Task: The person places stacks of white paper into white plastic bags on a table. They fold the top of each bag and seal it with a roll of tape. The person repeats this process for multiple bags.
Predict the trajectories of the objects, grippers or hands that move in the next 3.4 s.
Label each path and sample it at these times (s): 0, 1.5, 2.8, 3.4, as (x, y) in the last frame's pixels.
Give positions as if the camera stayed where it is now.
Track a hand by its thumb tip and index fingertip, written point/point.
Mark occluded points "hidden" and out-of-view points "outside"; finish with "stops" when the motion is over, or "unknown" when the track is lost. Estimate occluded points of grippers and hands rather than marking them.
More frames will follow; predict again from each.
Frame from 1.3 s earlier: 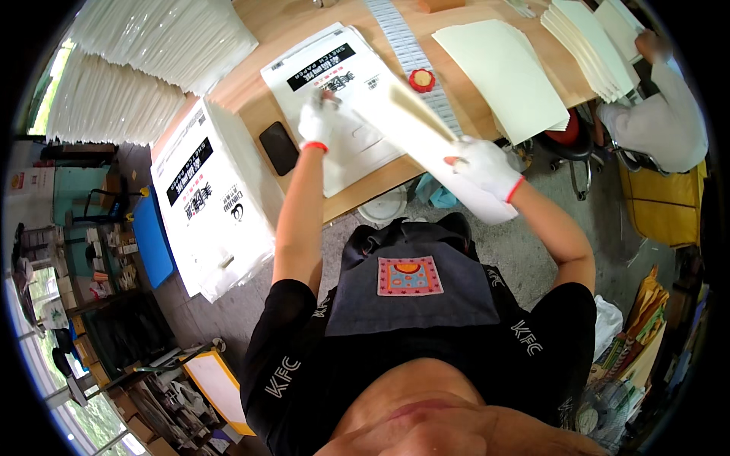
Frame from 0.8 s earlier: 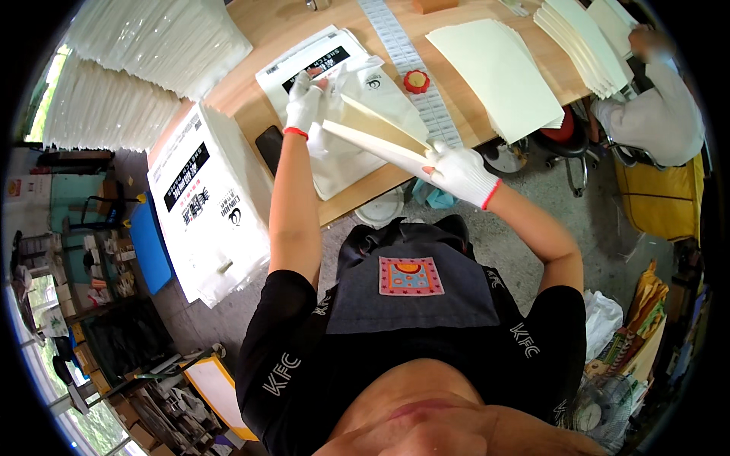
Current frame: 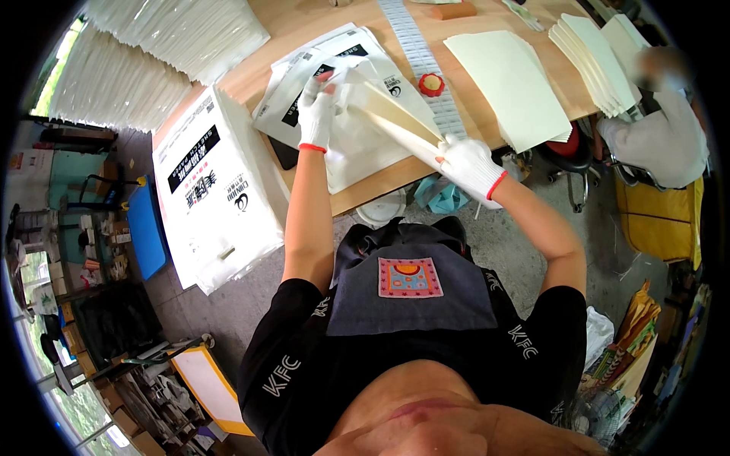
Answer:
printed white plastic bag: (340, 114) (369, 180) (370, 141) (362, 148)
long strip of sticker labels: (420, 60) (420, 60) (450, 120) (426, 60)
left hand: (330, 93)/(334, 77) (340, 269)/(330, 276) (453, 186)/(455, 186) (337, 219)/(340, 215)
right hand: (438, 162)/(448, 153) (446, 244)/(455, 239) (474, 207)/(481, 201) (416, 173)/(412, 167)

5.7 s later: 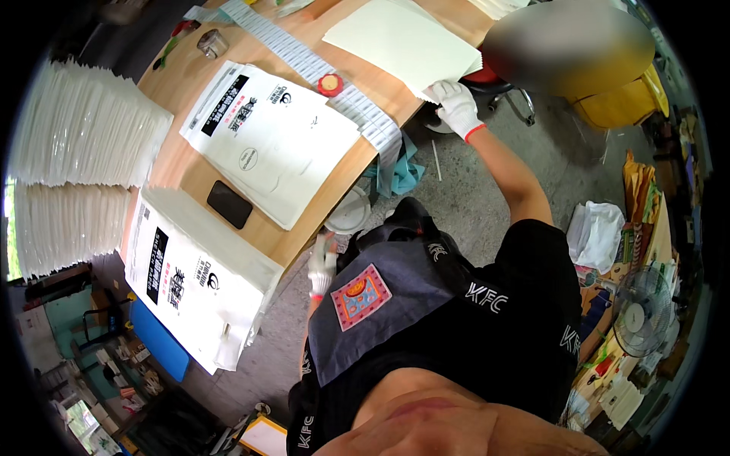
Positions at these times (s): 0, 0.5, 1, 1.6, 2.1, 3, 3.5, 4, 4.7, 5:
stack of cream paper: (401, 43) (418, 77) (404, 109) (391, 118) (305, 134) (377, 178) (360, 217) hidden hidden hidden
printed white plastic bag: (269, 139) (269, 139) (269, 139) (267, 132) (262, 132) (264, 151) (285, 176) (311, 204) (301, 178) (292, 176)
long strip of sticker labels: (314, 68) (314, 68) (314, 68) (314, 68) (314, 68) (314, 68) (314, 68) (314, 68) (341, 108) (318, 72)
left hand: (332, 244)/(330, 235) (380, 123)/(393, 129) (414, 160)/(386, 125) (279, 141)/(275, 139) (227, 108)/(227, 100) (342, 159)/(346, 153) (335, 213)/(335, 203) (324, 291)/(322, 298) (349, 208)/(344, 209) (382, 171)/(388, 168)
right hand: (439, 105)/(436, 88) (421, 136)/(414, 124) (408, 137)/(402, 124) (415, 142)/(411, 140) (356, 151)/(362, 141) (318, 167)/(306, 157) (358, 160)/(356, 149) (407, 226)/(416, 221) (401, 161)/(397, 154) (421, 173)/(418, 162)

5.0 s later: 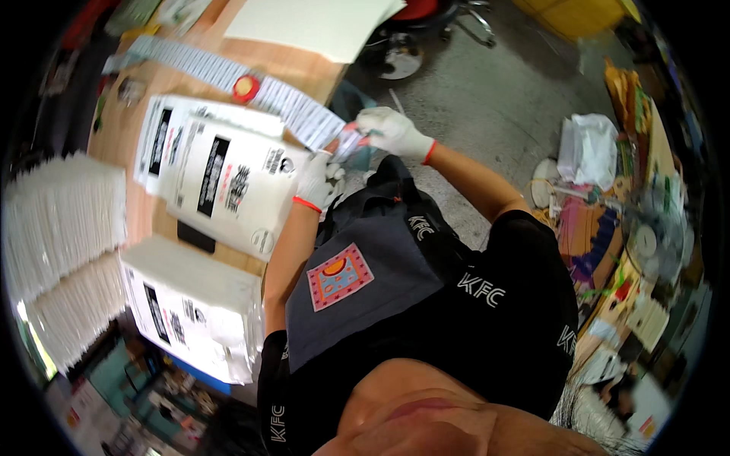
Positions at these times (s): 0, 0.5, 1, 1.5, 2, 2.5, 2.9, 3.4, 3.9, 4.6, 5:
stack of cream paper: (308, 23) (308, 23) (308, 23) (308, 23) (308, 23) (308, 23) (308, 23) (302, 10) (320, 99) (277, 113) (203, 173)
printed white plastic bag: (240, 188) (246, 188) (254, 189) (256, 201) (234, 216) (182, 320) stops
printed white plastic bag: (162, 139) (162, 139) (162, 139) (162, 139) (162, 139) (162, 139) (162, 139) (162, 139) (162, 139) (207, 156) (206, 160)
left hand: (326, 150)/(333, 145) (313, 217)/(321, 209) (299, 239)/(304, 237) (315, 247)/(321, 248) (256, 269)/(259, 272) (227, 363)/(223, 361) (307, 269)/(307, 262) (310, 147)/(313, 140) (301, 137)/(299, 125) (235, 168)/(219, 170) (204, 156)/(203, 157)
right hand: (364, 142)/(358, 131) (326, 147)/(325, 142) (219, 189)/(220, 191) (197, 198)/(193, 185) (311, 161)/(316, 161) (197, 279)/(213, 263) (317, 99)/(311, 86) (356, 48)/(359, 40) (365, 77)/(356, 71) (334, 109)/(332, 95) (304, 141)/(312, 125)

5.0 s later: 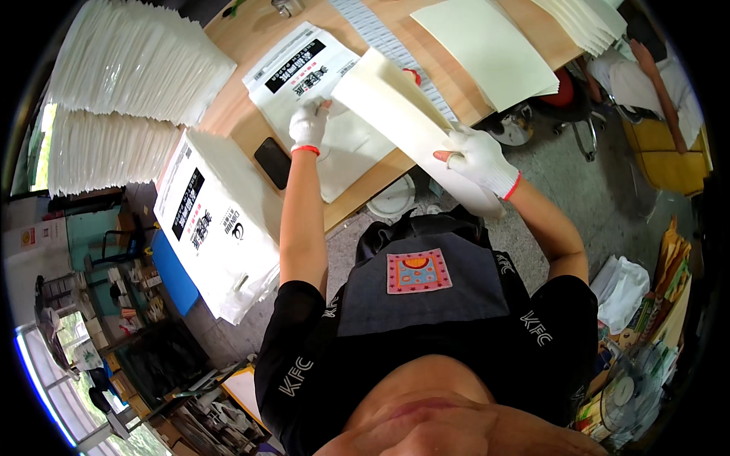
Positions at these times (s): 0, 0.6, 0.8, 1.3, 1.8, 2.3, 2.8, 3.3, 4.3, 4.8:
stack of cream paper: (413, 128) (420, 166) (425, 174) (405, 204) (381, 219) hidden hidden hidden hidden hidden
printed white plastic bag: (325, 108) (323, 95) (344, 97) (352, 138) (330, 156) (353, 166) (352, 150) (347, 147) (350, 150) (343, 153)
long strip of sticker labels: (386, 43) (386, 43) (386, 43) (386, 43) (386, 43) (386, 43) (447, 134) (447, 138) (379, 42) (379, 42)
left hand: (327, 104)/(323, 105) (361, 113)/(363, 107) (404, 122)/(408, 117) (368, 213)/(367, 205) (336, 242)/(331, 239) (350, 255)/(341, 260) (378, 221)/(374, 212) (447, 173)/(450, 175) (365, 243)/(373, 233) (355, 225)/(361, 231)
right hand: (440, 153)/(450, 145) (392, 123)/(391, 129) (368, 141)/(367, 125) (428, 148)/(431, 137) (396, 166)/(383, 142) (434, 197)/(423, 173) (461, 161)/(462, 148) (474, 181)/(474, 171) (306, 115)/(306, 117) (286, 114)/(293, 99)

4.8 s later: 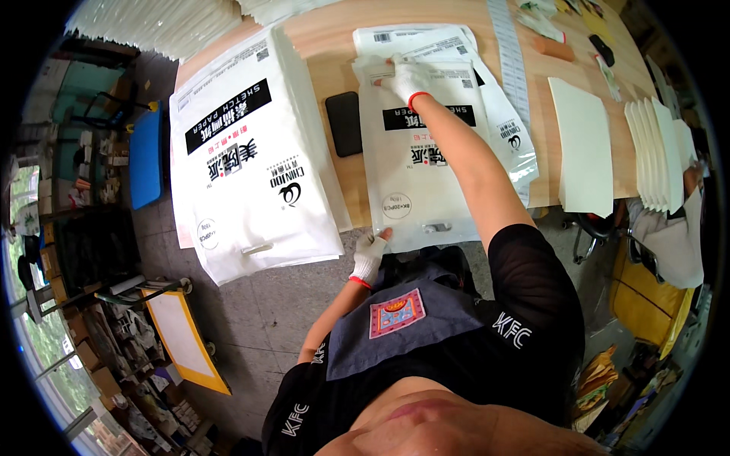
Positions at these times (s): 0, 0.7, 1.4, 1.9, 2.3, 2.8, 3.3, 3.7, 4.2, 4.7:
stack of cream paper: (584, 146) (584, 146) (584, 146) (580, 150) (548, 200) (545, 197) (530, 194) (493, 202) (516, 208) hidden
printed white plastic bag: (422, 157) (359, 145) (244, 159) stops
printed white plastic bag: (500, 120) (500, 120) (463, 131) (435, 120) (445, 127) (445, 127) (440, 123) (461, 135) (472, 142) (445, 175)
left hand: (388, 230)/(389, 236) (298, 263)/(268, 237) (362, 239)/(361, 229) (424, 150)/(429, 120) (522, 197)/(522, 195) (524, 244)/(535, 209) (445, 154)/(441, 149) (468, 136)/(480, 124) (497, 207)/(507, 202) (378, 253)/(377, 246)
right hand: (380, 78)/(394, 67) (433, 194)/(419, 192) (497, 191)/(498, 183) (565, 206)/(567, 197) (524, 248)/(531, 234) (531, 212)/(525, 204) (539, 239)/(540, 226) (508, 231)/(514, 224) (466, 199)/(475, 188) (489, 244)/(490, 240)

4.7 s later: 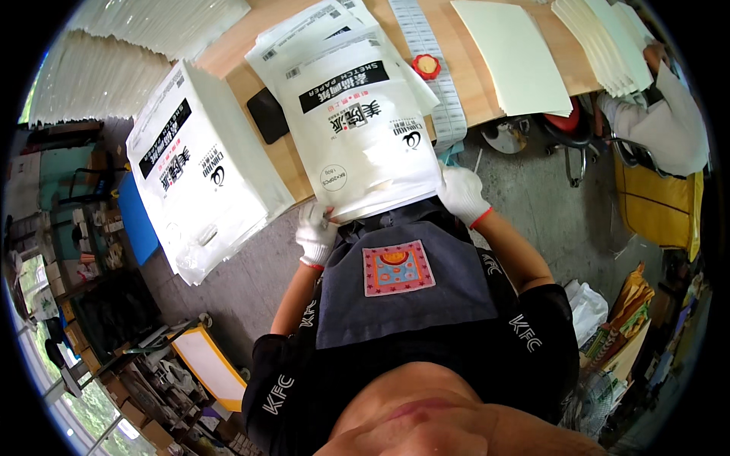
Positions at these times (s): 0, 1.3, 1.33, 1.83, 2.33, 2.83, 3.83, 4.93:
stack of cream paper: (516, 57) (516, 57) (516, 57) (516, 57) (516, 57) (516, 57) (516, 57) (471, 114)
printed white plastic bag: (363, 123) (354, 112) (354, 112) (354, 112) (352, 115) (349, 114) (176, 177) (193, 176)
long strip of sticker labels: (419, 43) (448, 95) (449, 93) (436, 92) (417, 34) stops
left hand: (335, 219)/(330, 212) (455, 152)/(460, 156) (457, 151)/(460, 156) (448, 169)/(451, 168) (331, 195)/(318, 195) (333, 192)/(324, 196) (186, 264)/(187, 253) (446, 124)/(448, 120)
right hand: (439, 175)/(442, 172) (488, 173)/(493, 170) (490, 172)/(494, 169) (478, 130)/(479, 126) (297, 68)/(302, 67) (303, 58)/(307, 48) (250, 164)/(268, 170) (499, 147)/(501, 133)

